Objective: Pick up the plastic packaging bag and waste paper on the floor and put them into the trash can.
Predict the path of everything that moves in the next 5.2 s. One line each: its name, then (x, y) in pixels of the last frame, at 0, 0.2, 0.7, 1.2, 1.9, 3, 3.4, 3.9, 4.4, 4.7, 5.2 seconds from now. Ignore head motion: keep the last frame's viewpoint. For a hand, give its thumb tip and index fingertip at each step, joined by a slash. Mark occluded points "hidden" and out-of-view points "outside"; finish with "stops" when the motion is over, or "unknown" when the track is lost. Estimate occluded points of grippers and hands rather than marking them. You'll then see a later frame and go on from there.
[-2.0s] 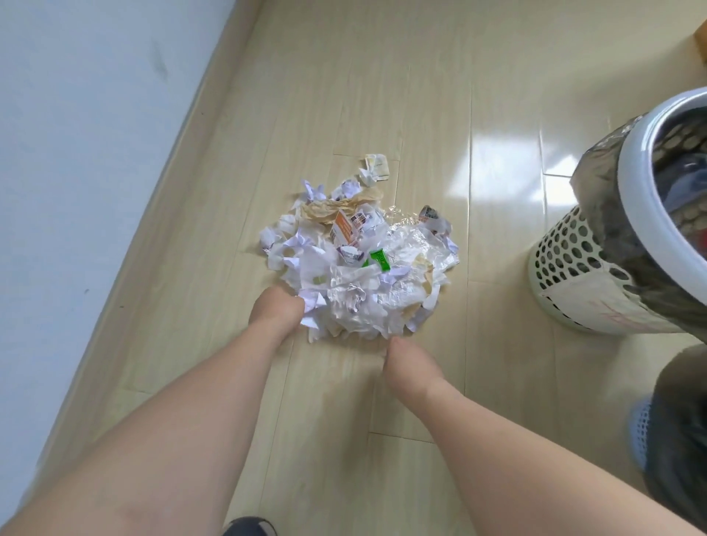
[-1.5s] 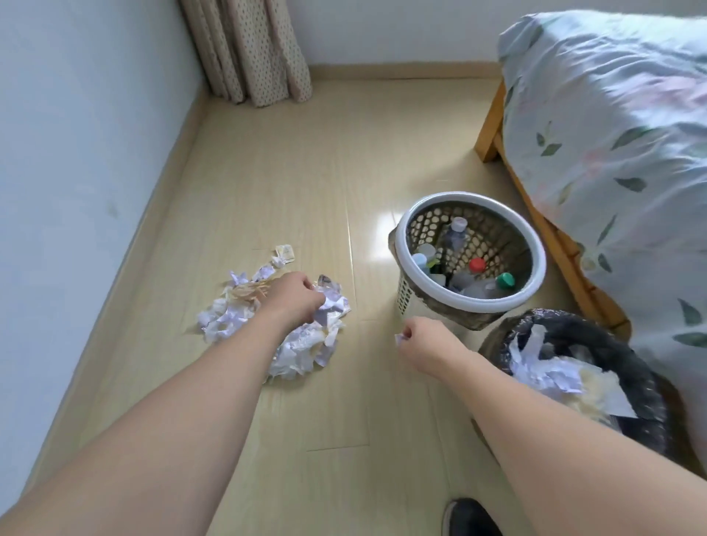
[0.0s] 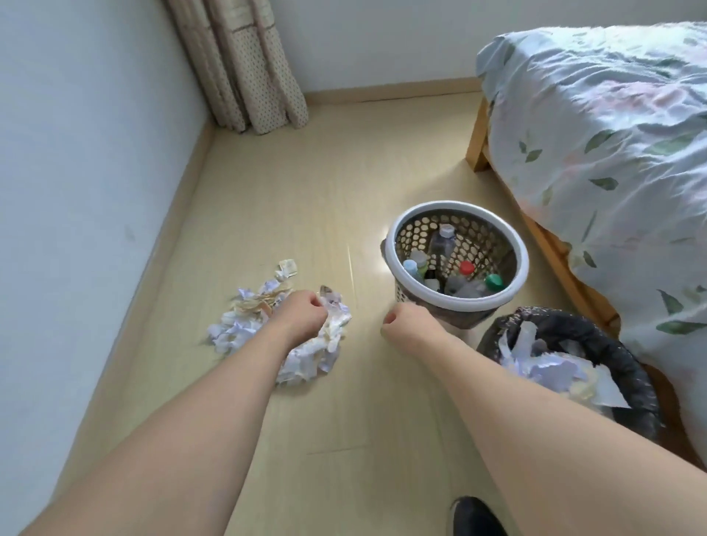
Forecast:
crumpled silvery wrapper: (281, 358) (281, 358) (281, 358) (282, 361) (260, 365) (461, 296) hidden hidden hidden hidden hidden
translucent white plastic strip: (265, 339) (265, 339) (265, 339) (265, 339) (270, 341) (515, 306) (574, 341) hidden hidden hidden hidden
left hand: (313, 314)/(321, 316) (235, 341)/(240, 343) (262, 361)/(258, 362) (275, 362)/(269, 364) (247, 358)/(248, 367) (462, 295)/(466, 304) (552, 318)/(546, 330) (458, 283)/(460, 295) (209, 301)/(209, 309) (178, 321)/(183, 326) (232, 343)/(235, 330)
right hand: (393, 327)/(387, 333) (317, 335)/(313, 339) (288, 361)/(293, 359) (294, 358)/(292, 358) (289, 330)/(286, 338) (548, 304)/(532, 302) (596, 346)/(574, 337) (526, 311)/(511, 305) (319, 308)/(312, 284) (272, 308)/(270, 293) (285, 321)/(286, 318)

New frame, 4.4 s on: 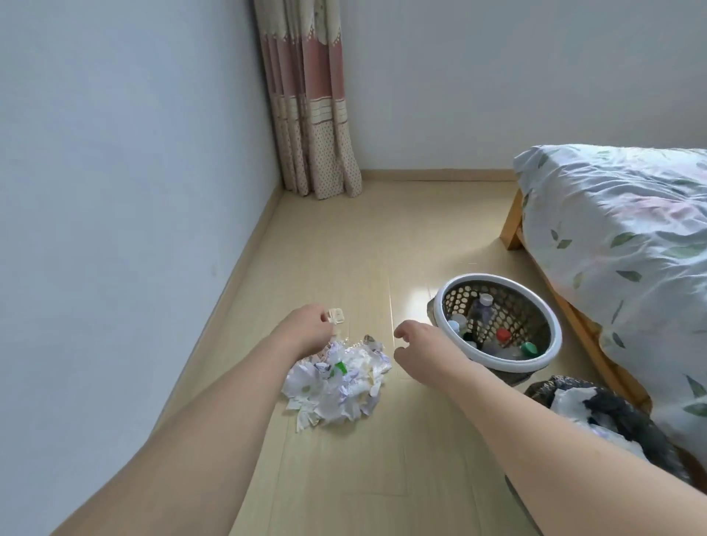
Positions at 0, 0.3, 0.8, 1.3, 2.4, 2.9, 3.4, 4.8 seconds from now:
green wrapper: (339, 368) (339, 368) (339, 368) (333, 368) (534, 354) (608, 430) (605, 423) (605, 423)
folded white paper scrap: hidden hidden (301, 370) (289, 379) (481, 344) (580, 402) hidden hidden
left hand: (316, 329)/(319, 335) (272, 344)/(276, 349) (291, 374)/(293, 363) (283, 385)/(286, 387) (481, 340)/(479, 339) (574, 408)/(570, 413) (485, 362)/(489, 368) (291, 390)/(288, 390)
right hand: (403, 345)/(394, 327) (352, 344)/(348, 332) (341, 361)/(342, 358) (345, 364)/(340, 363) (539, 352)/(537, 359) (632, 437)/(613, 431) (528, 380)/(516, 376) (325, 362)/(324, 360)

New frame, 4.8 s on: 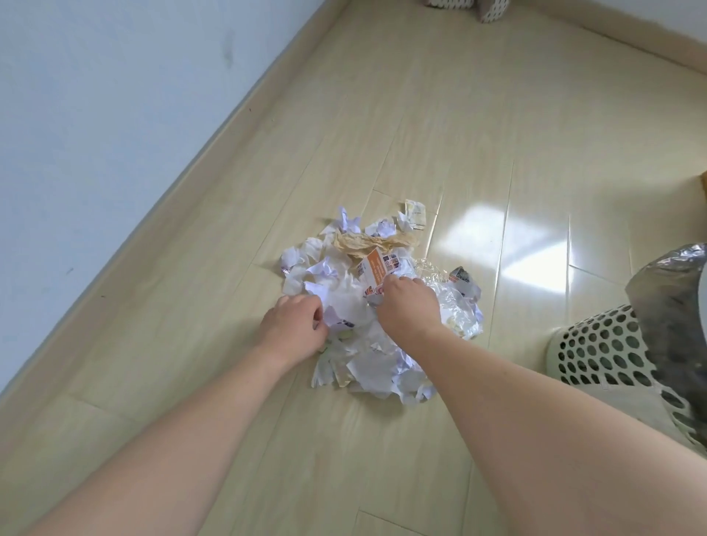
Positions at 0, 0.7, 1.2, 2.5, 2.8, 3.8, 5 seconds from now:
small lavender paper piece: (329, 316) (326, 324) (509, 313) hidden hidden hidden hidden
small gray printed scrap: (376, 296) (384, 296) (680, 376) hidden hidden hidden hidden
dark printed wrapper: (464, 282) (464, 282) (464, 282) (464, 282) (464, 282) (455, 279) outside
left hand: (321, 320)/(317, 319) (316, 319)/(316, 329) (491, 312)/(500, 323) outside (481, 397)/(507, 438) (409, 241)/(416, 240) unknown
right hand: (394, 297)/(391, 291) (389, 290)/(395, 303) (693, 362)/(686, 381) outside outside/(665, 429) (468, 271)/(463, 272) unknown

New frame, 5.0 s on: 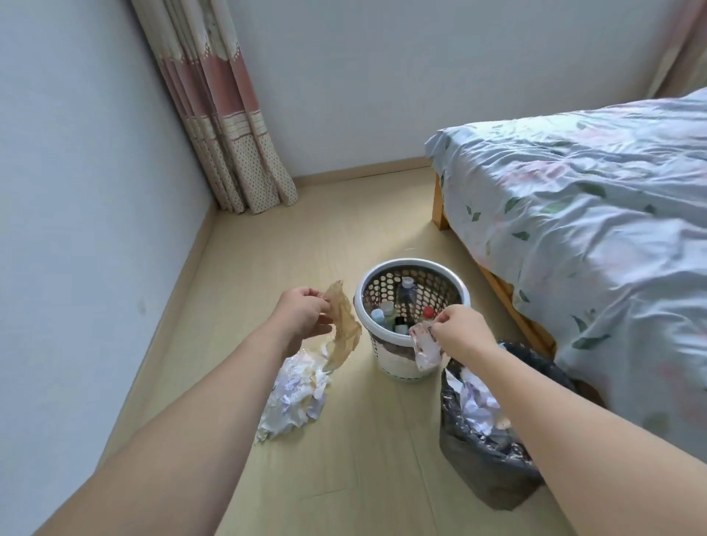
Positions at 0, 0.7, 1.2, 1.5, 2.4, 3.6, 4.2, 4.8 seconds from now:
crumpled brown paper: (342, 326) (524, 392) (515, 407) (497, 398) stops
dark printed wrapper: (425, 345) (517, 405) (517, 405) (517, 405) hidden hidden hidden hidden
small crumpled white scrap: (276, 333) (276, 333) (276, 333) (276, 333) (276, 333) (284, 330) (274, 328) (254, 339)
left hand: (327, 314)/(327, 302) (517, 376)/(519, 370) (493, 409)/(503, 393) (466, 368)/(472, 367) (174, 390)/(185, 389) (279, 329)/(274, 327) (268, 327)/(268, 330) (256, 336)/(242, 345)
right hand: (435, 322)/(432, 328) (570, 406)/(564, 412) (554, 404)/(551, 406) (537, 372)/(524, 356) (244, 351)/(246, 340) (291, 321)/(290, 321) (293, 319)/(292, 318) (277, 332)/(281, 332)

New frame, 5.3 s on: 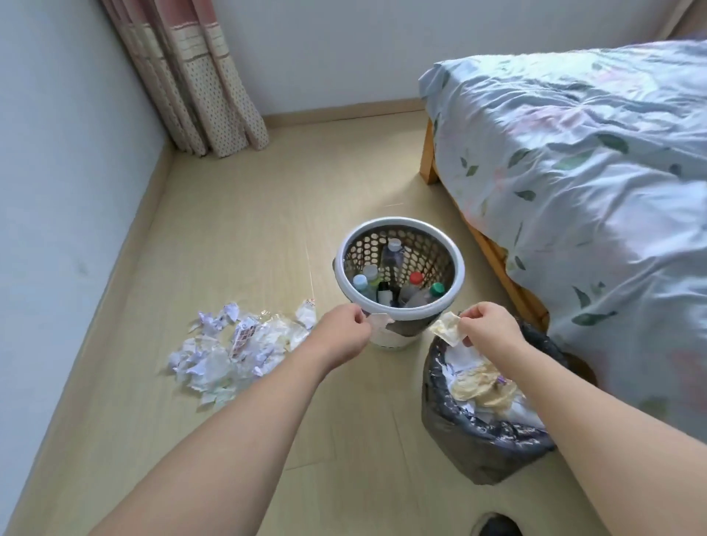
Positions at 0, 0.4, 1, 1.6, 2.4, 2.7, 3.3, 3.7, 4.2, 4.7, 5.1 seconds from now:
square cream sachet: (446, 327) (522, 392) (522, 392) (522, 392) (522, 392) (522, 392) (522, 392) hidden hidden hidden hidden
crumpled pale lavender paper: (231, 312) (231, 312) (231, 312) (232, 308) (234, 301) (239, 291) (467, 319) (508, 370) (501, 388) hidden hidden
white wrapper with printed label: (306, 314) (306, 314) (306, 314) (313, 308) (302, 297) (314, 293) (511, 322) hidden hidden hidden hidden
left hand: (365, 324)/(363, 333) (469, 369)/(469, 377) (279, 348)/(287, 353) (237, 307)/(241, 301) (230, 293)/(232, 296) (233, 283)/(233, 282) (457, 305)/(466, 297) (494, 351)/(495, 338) (442, 331)/(456, 330) (243, 322)/(259, 319) (119, 379)/(130, 376)
right hand: (463, 325)/(458, 325) (535, 375)/(531, 375) (362, 346)/(354, 343) (305, 305)/(320, 300) (305, 294)/(304, 306) (316, 290)/(315, 305) (532, 340)/(519, 338) (561, 369)/(544, 363) (532, 366)/(517, 350) (330, 338)/(325, 323) (217, 350)/(208, 347)

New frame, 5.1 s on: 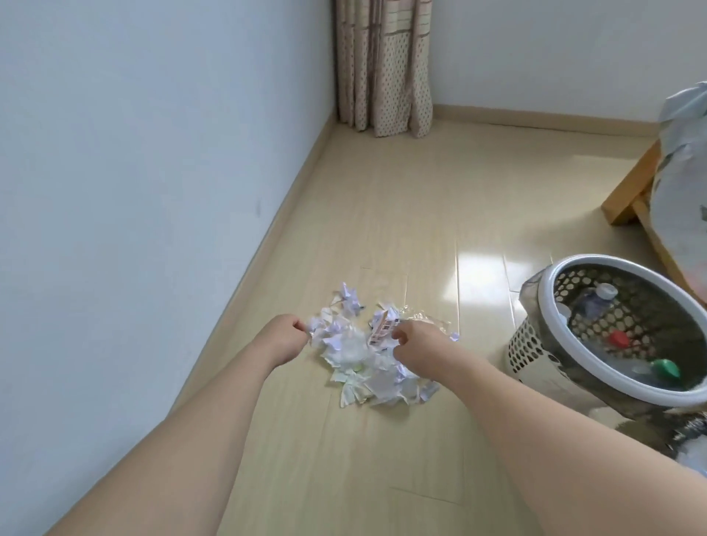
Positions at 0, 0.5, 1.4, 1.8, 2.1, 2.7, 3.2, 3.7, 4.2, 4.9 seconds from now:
small white tissue scrap: (315, 325) (312, 323) (303, 354) (319, 348) (423, 307) hidden hidden hidden hidden hidden
large white tissue piece: (351, 348) (351, 348) (338, 346) (368, 338) (496, 355) outside outside hidden hidden hidden
left hand: (296, 337)/(306, 338) (314, 339)/(315, 328) (298, 368)/(299, 371) (316, 356)/(315, 365) (413, 313)/(412, 318) outside outside (375, 335)/(377, 336) (305, 354)/(301, 341) (300, 359)/(304, 358)
right hand: (404, 346)/(389, 338) (361, 351)/(357, 345) (351, 345)/(348, 348) (386, 323)/(386, 330) (527, 339)/(516, 348) outside outside (477, 364)/(463, 345) (351, 340)/(345, 331) (342, 316)/(343, 322)

